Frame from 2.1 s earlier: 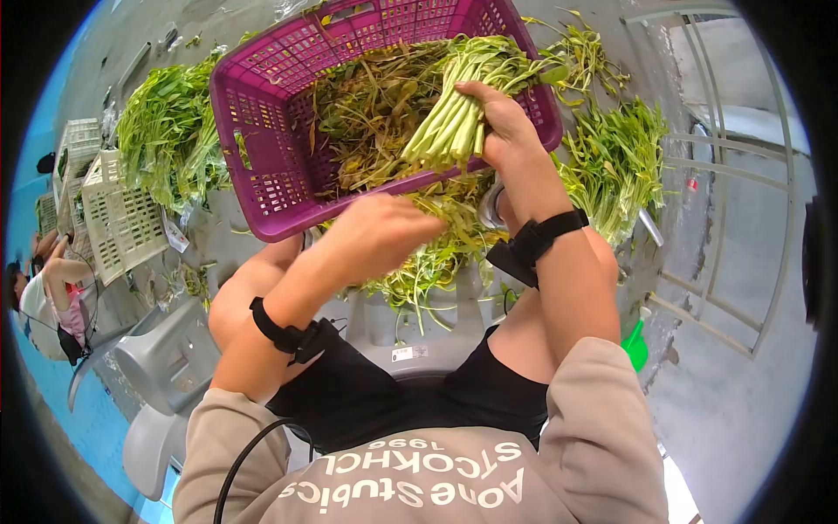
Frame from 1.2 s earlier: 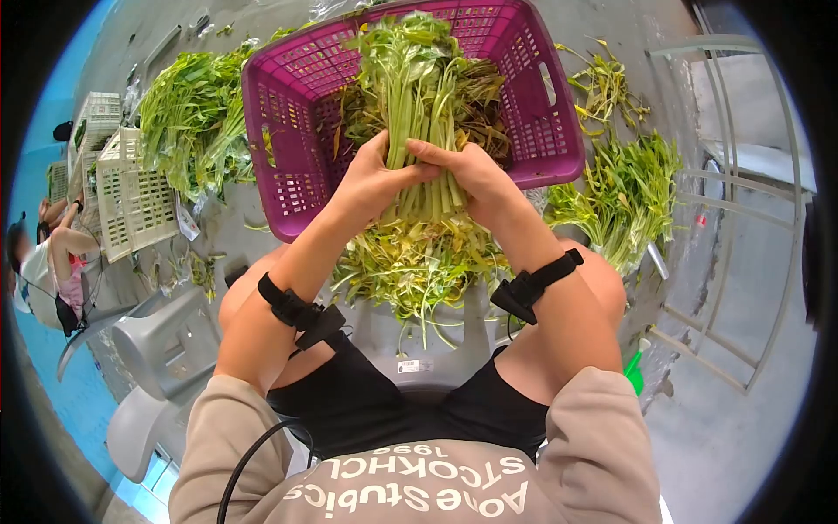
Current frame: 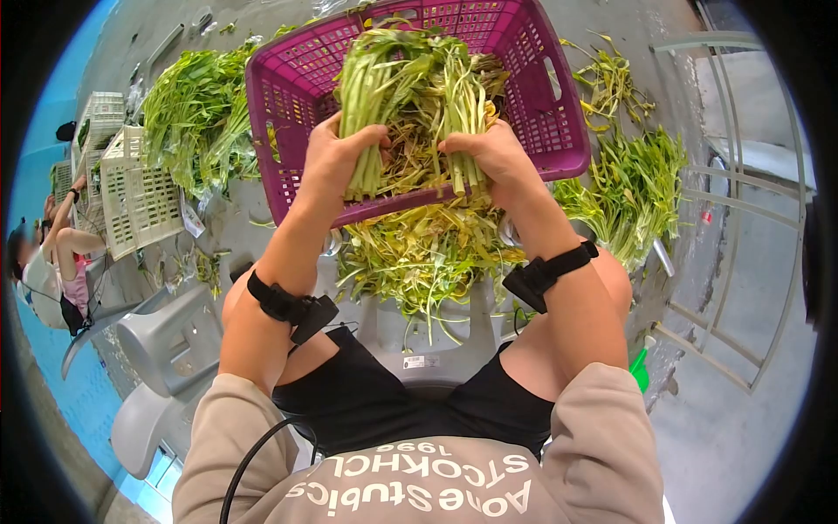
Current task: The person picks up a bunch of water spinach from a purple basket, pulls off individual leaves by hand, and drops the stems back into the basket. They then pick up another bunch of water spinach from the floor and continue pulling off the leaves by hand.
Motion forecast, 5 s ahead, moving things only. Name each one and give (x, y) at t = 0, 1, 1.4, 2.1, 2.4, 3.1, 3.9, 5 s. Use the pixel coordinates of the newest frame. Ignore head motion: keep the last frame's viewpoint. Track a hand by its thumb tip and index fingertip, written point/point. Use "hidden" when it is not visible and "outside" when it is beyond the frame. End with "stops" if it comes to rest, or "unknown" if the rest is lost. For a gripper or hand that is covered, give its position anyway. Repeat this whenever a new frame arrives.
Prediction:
bunch of water spinach: (458, 105) (565, 391) (569, 416) (716, 467) (692, 467) (639, 462) (652, 389) (346, 155)
left hand: (388, 129)/(383, 120) (328, 138)/(325, 122) (353, 165)/(355, 152) (368, 211)/(368, 201) (378, 233)/(381, 221) (385, 231)/(386, 220) (387, 243)/(391, 229) (403, 221)/(397, 184)
right hand: (441, 141)/(446, 130) (782, 267)/(788, 241) (564, 425)/(569, 421) (652, 468)/(656, 468) (477, 515)/(479, 515) (598, 471)/(602, 472) (627, 414)/(626, 417) (394, 244)/(390, 217)

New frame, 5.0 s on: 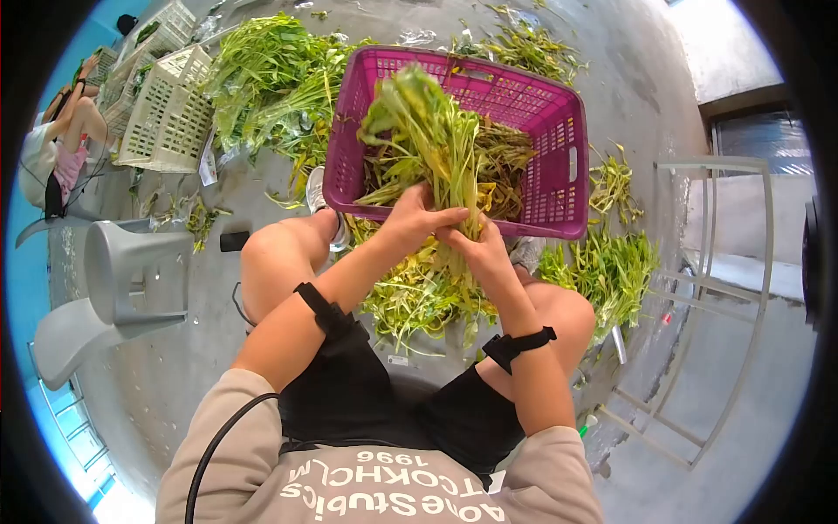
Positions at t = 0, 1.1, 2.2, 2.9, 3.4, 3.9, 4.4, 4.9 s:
bunch of water spinach: (439, 151) (476, 174) (498, 185) (484, 181) (487, 175) (507, 176) (526, 183) (515, 180)
water spinach stalk: hidden hidden (424, 148) (424, 145) (249, 74) (358, 88) (490, 174) (491, 175)
left hand: (466, 211)/(462, 189) (459, 201)/(458, 207) (432, 166)/(432, 166) (445, 169)/(437, 178) (242, 123)/(233, 119) (349, 124)/(357, 143) (495, 213)/(493, 215) (494, 211)/(492, 220)
right hand: (446, 230)/(447, 211) (454, 222)/(458, 208) (472, 210)/(470, 203) (464, 213)/(460, 202) (470, 209)/(459, 201) (503, 210)/(493, 199) (520, 208)/(516, 186) (511, 206)/(505, 185)

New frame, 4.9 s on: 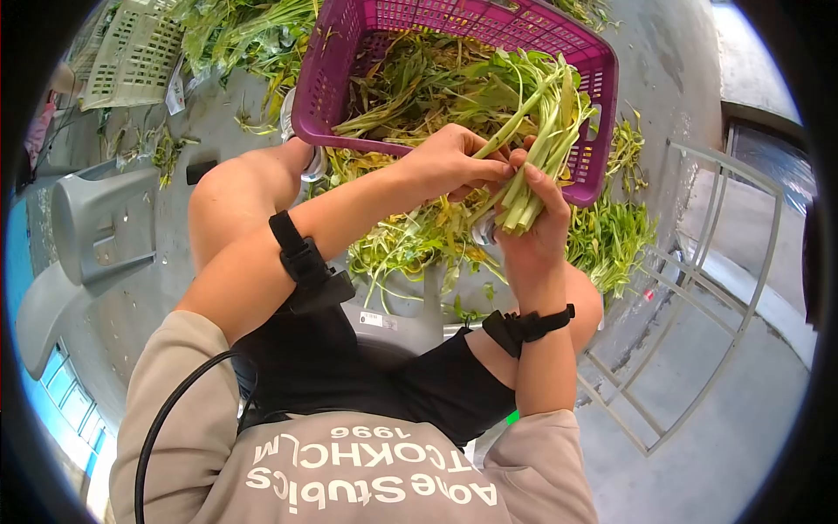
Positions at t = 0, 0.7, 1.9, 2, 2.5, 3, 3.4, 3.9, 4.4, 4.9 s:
bunch of water spinach: (545, 138) (575, 141) (476, 125) (477, 125) (472, 103) (466, 113) (459, 105) (480, 102) (469, 221) (450, 326)
left hand: (511, 170)/(505, 179) (502, 170)/(493, 176) (484, 136)/(479, 130) (482, 130)/(477, 127) (485, 131)/(481, 118) (480, 139)/(474, 121) (479, 137)/(466, 114) (480, 148)/(477, 118) (451, 309)/(461, 242) (424, 389)/(440, 342)
right hand: (535, 170)/(529, 139) (571, 166)/(568, 139) (463, 165)/(468, 142) (474, 160)/(475, 141) (479, 159)/(476, 147) (484, 156)/(479, 143) (473, 159)/(469, 156) (683, 353)/(669, 343) (541, 391)/(544, 392) (446, 381)/(448, 347)

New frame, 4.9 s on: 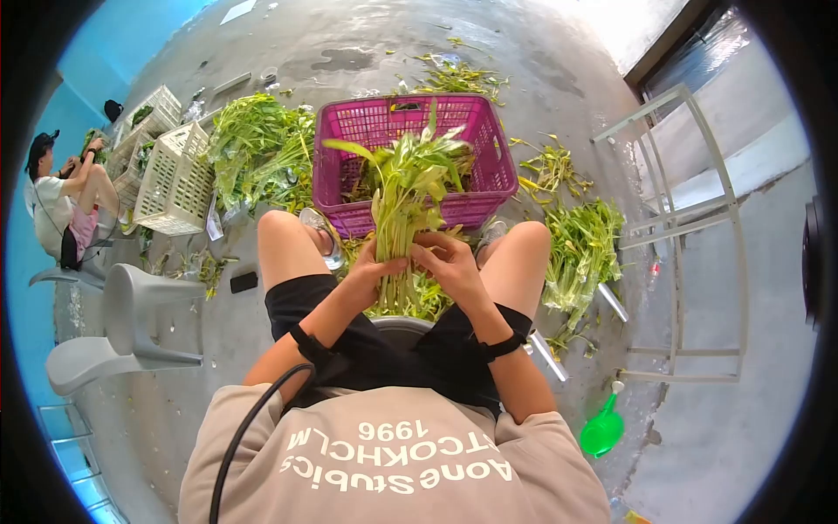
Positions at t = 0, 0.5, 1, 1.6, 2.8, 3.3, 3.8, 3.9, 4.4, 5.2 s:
bunch of water spinach: (401, 210) (431, 227) (428, 235) (420, 235) (370, 210) (366, 211) (382, 213) (385, 213) (387, 214) (375, 211)
few water spinach stalks: hidden hidden hidden hidden (423, 222) (421, 203) (436, 209) (430, 209) (428, 213) (427, 219)
left hand: (406, 262)/(408, 238) (424, 276)/(428, 250) (423, 273)/(425, 253) (422, 270)/(423, 250) (391, 239)/(384, 228) (384, 231)/(379, 221) (395, 237)/(391, 227) stops
right hand: (416, 250)/(415, 243) (454, 217)/(452, 216) (479, 200)/(476, 193) (442, 217)/(443, 218) (430, 243)/(430, 242) (431, 239)/(430, 235) (425, 235)/(421, 244) (414, 241)/(412, 249) (412, 248)/(413, 251) (409, 247)/(410, 255)

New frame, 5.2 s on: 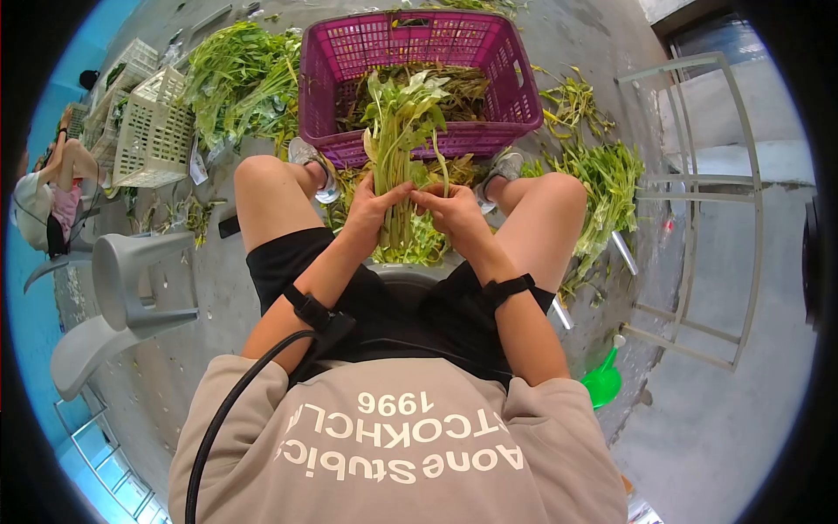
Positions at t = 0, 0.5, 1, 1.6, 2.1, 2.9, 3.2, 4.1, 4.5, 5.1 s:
bunch of water spinach: (374, 146) (365, 144) (384, 149) (366, 145) (323, 137) (359, 142) (386, 145) (357, 150) (340, 123) (340, 131)
few water spinach stalks: (440, 157) (470, 151) (425, 154) (448, 152) (468, 131) (442, 126) (425, 135) (427, 141) (420, 152) (410, 169)
right hand: (417, 192)/(418, 200) (439, 178)/(441, 185) (402, 202)/(411, 201) (435, 183)/(436, 180) (459, 171)/(458, 160) (436, 179)/(438, 170) (417, 191)/(421, 184) (416, 200)/(427, 191) (413, 210)/(419, 195) (429, 209)/(438, 197)

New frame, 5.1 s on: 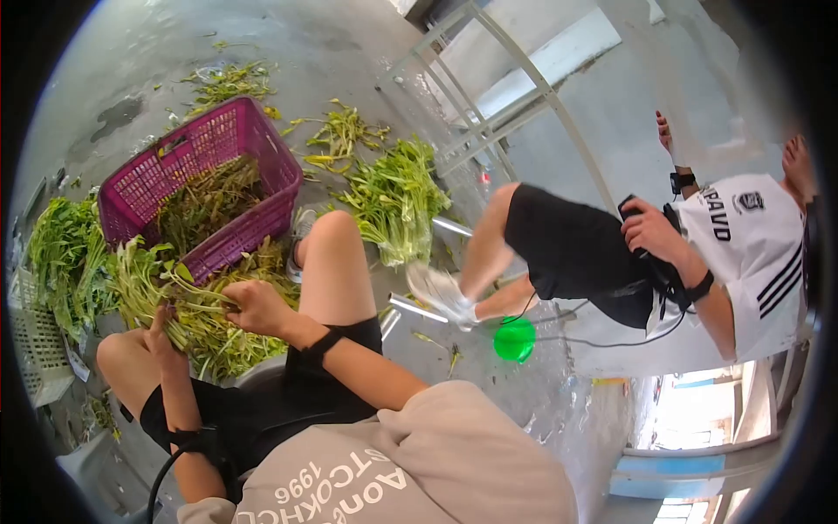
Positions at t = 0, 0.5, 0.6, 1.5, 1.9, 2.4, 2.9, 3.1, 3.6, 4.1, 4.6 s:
bunch of water spinach: (147, 286) (147, 292) (145, 294) (138, 299) (148, 288) (173, 283) (174, 283) (175, 286) (171, 286) (168, 286) (164, 292)
few water spinach stalks: (199, 293) (198, 287) (199, 287) (206, 298) (209, 259) (207, 275) (208, 275) (206, 276) (209, 267) (203, 275) (209, 260)
left hand: (156, 304)/(162, 297) (170, 302)/(161, 297) (170, 301)/(159, 298) (161, 301)/(153, 300) (183, 302)/(169, 296) (209, 303)/(194, 293) (207, 305)/(194, 293) (206, 305)/(195, 294) (202, 302)/(190, 295) (200, 302)/(191, 295) (195, 300)/(185, 296)
right hand: (229, 316)/(231, 303) (229, 310)/(230, 297) (228, 307)/(230, 294) (227, 322)/(230, 309) (222, 296)/(223, 291) (216, 313)/(213, 304) (217, 311)/(216, 307) (218, 317)/(216, 311) (222, 307)/(223, 302) (222, 319)/(220, 312) (228, 297)/(228, 292)

